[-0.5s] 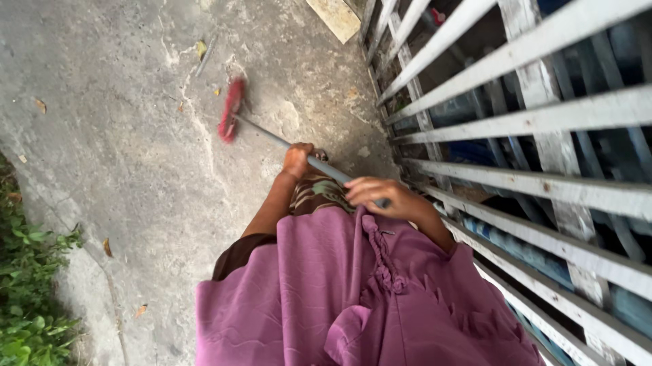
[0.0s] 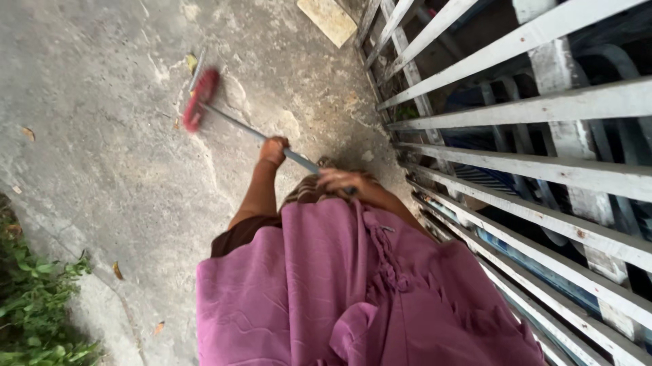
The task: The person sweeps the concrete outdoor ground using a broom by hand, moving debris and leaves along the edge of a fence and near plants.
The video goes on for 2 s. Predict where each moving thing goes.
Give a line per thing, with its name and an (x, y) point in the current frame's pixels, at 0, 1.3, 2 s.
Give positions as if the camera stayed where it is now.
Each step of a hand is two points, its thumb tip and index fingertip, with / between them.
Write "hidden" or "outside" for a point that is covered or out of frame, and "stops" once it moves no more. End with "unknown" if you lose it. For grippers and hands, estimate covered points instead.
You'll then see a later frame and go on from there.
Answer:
broom with red head and gray handle: (244, 128) outside outside
left hand: (288, 147)/(292, 144) outside outside
right hand: (341, 201)/(323, 194) (283, 8)/(270, 1) outside

